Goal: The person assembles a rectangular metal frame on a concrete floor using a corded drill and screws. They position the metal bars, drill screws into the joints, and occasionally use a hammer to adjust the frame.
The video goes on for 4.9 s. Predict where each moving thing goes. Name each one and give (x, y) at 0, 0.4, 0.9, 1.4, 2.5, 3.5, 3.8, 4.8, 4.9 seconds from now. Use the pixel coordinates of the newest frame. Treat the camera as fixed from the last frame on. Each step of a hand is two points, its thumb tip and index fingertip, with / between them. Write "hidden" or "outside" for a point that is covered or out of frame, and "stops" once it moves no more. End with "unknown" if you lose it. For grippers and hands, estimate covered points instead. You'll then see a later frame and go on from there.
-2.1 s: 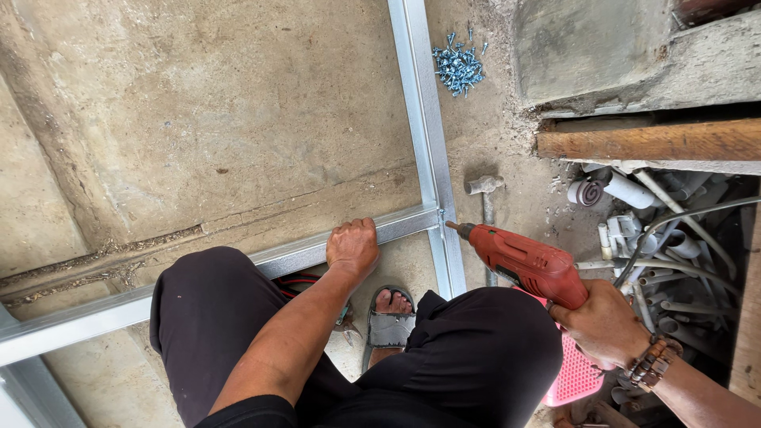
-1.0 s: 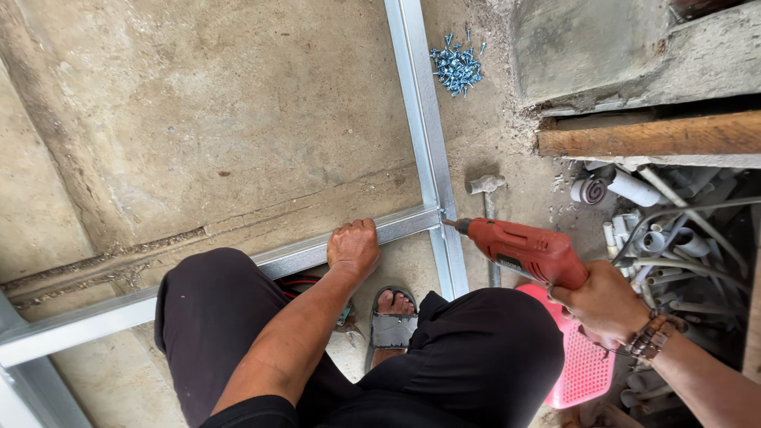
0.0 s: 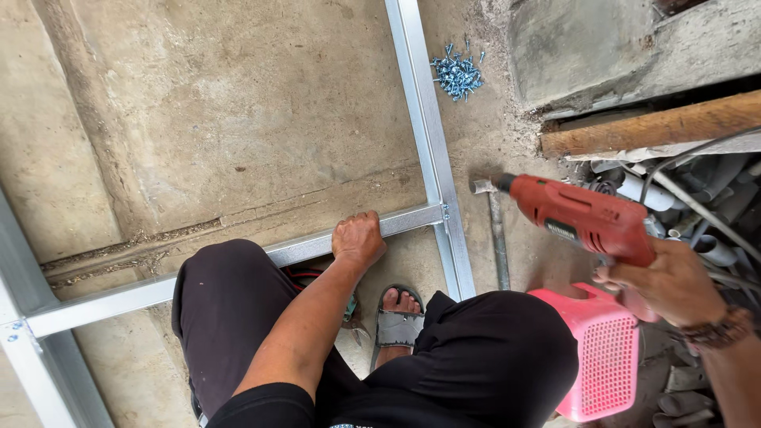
red corded drill: (583, 221) (551, 137) (542, 137) (522, 148) (516, 131) stops
rectangular metal frame: (279, 254) (266, 257) (269, 252) (274, 253) (203, 59) (259, 278) (261, 280) outside outside
left hand: (372, 237)/(369, 225) (371, 242)/(367, 224) (372, 237)/(368, 216) (204, 213)/(182, 191) (9, 238)/outside (14, 278)/outside (4, 307)/outside unknown
right hand: (609, 275)/(607, 266) (560, 163)/(543, 148) (547, 153)/(530, 145) (526, 166)/(525, 168) (413, 144)/(435, 124) (411, 144)/(438, 136) (412, 144)/(432, 131) outside outside

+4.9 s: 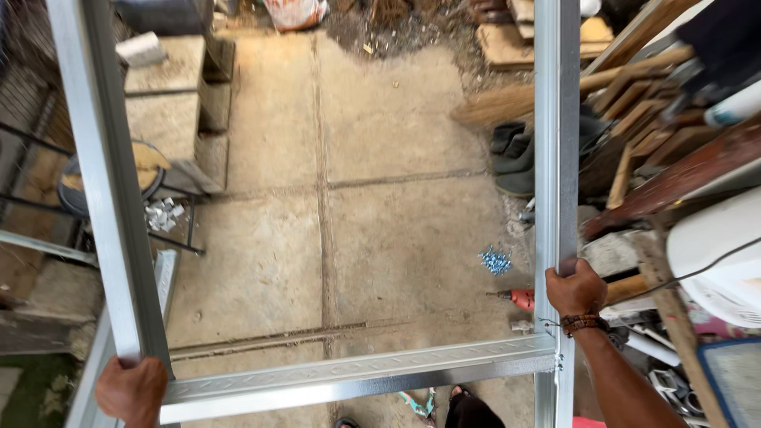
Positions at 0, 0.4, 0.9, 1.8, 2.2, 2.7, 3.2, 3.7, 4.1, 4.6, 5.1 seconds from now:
rectangular metal frame: (359, 377) (341, 388) (324, 379) outside outside outside outside outside outside outside outside
left hand: (137, 361)/(135, 360) (29, 365)/(30, 364) outside outside outside outside outside outside outside outside outside
right hand: (553, 269)/(564, 271) (624, 264)/(640, 273) (735, 258)/(760, 267) outside outside outside outside outside outside outside outside

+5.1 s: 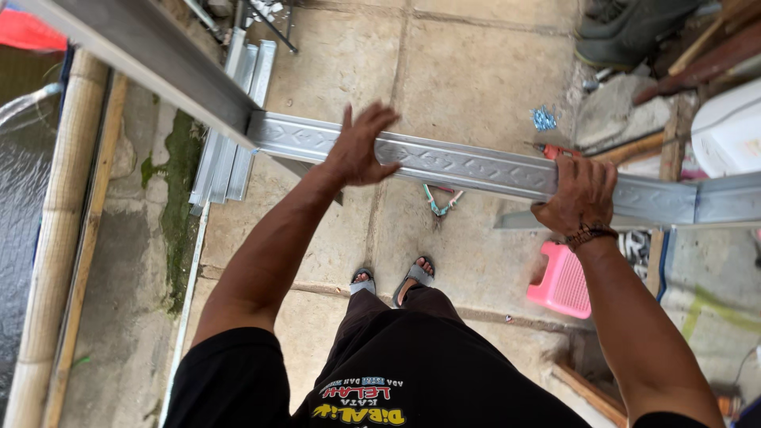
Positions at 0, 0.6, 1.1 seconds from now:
rectangular metal frame: (464, 168) (398, 161) (402, 158)
left hand: (397, 166)/(397, 113) (200, 62)/(192, 63) (205, 65)/(198, 54)

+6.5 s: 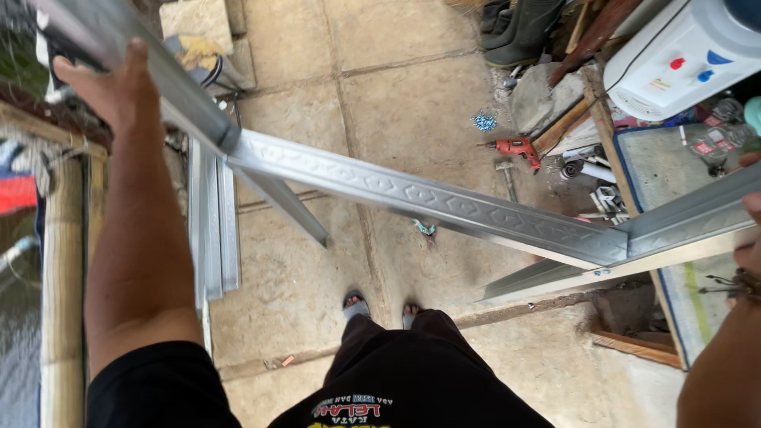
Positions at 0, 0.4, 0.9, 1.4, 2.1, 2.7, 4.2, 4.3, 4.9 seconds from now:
rectangular metal frame: (422, 200) (466, 255) outside outside (270, 402) (271, 416) (416, 318) (430, 305) (414, 251)
left hand: (137, 30)/(57, 35) (371, 194)/(279, 161) unknown
right hand: (692, 223)/(734, 188) (692, 257)/outside outside (430, 395)/(424, 334) (427, 237)/(420, 186) (222, 101)/(230, 43) (684, 64)/(617, 70) (657, 72)/(608, 77) (521, 138)/(532, 162)

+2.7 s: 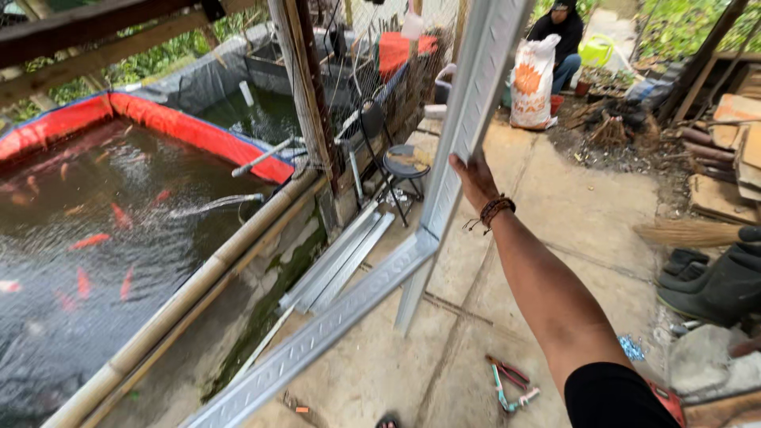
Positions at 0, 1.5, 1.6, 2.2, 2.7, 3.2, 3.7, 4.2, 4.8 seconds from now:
rectangular metal frame: (321, 333) (450, 385) (470, 375) (478, 376) (478, 381) (478, 396) (483, 391) (470, 396) (476, 388)
right hand: (445, 146)/(464, 133) outside outside (655, 363)/(661, 401) (605, 358)/(603, 396) (596, 366)/(603, 399) (597, 365)/(608, 397) outside (583, 427)/outside

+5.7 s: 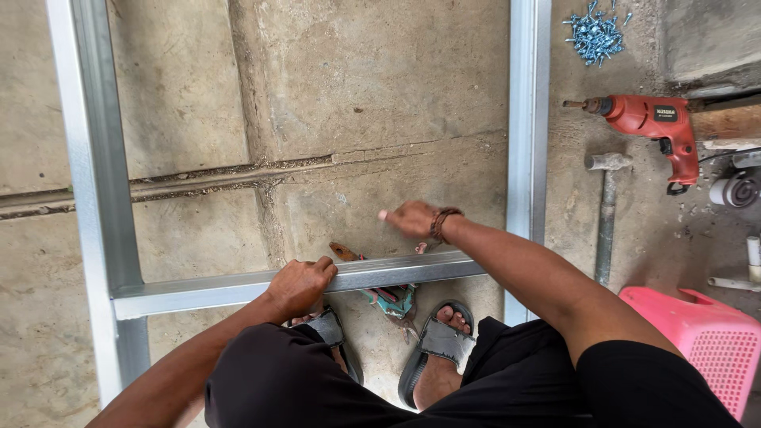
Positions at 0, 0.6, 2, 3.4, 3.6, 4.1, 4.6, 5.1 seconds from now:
rectangular metal frame: (315, 281) (341, 227) (342, 221) (366, 218) (363, 215) (355, 219) (345, 225) (352, 220)
red and black pliers: (354, 258) (371, 278) stops
left hand: (315, 283)/(327, 269) (323, 235)/(333, 223) (214, 223)/(124, 237) (478, 224)/(525, 191) (478, 224)/(524, 194) (473, 232)/(493, 170) (434, 223)/(432, 221) (469, 216)/(515, 170)
right hand: (370, 216)/(400, 238) (413, 211)/(425, 214) (505, 220)/(539, 181) (500, 233)/(519, 205) (499, 236)/(517, 208) (500, 233)/(520, 211) (511, 238)/(526, 217) (587, 215)/(618, 208)

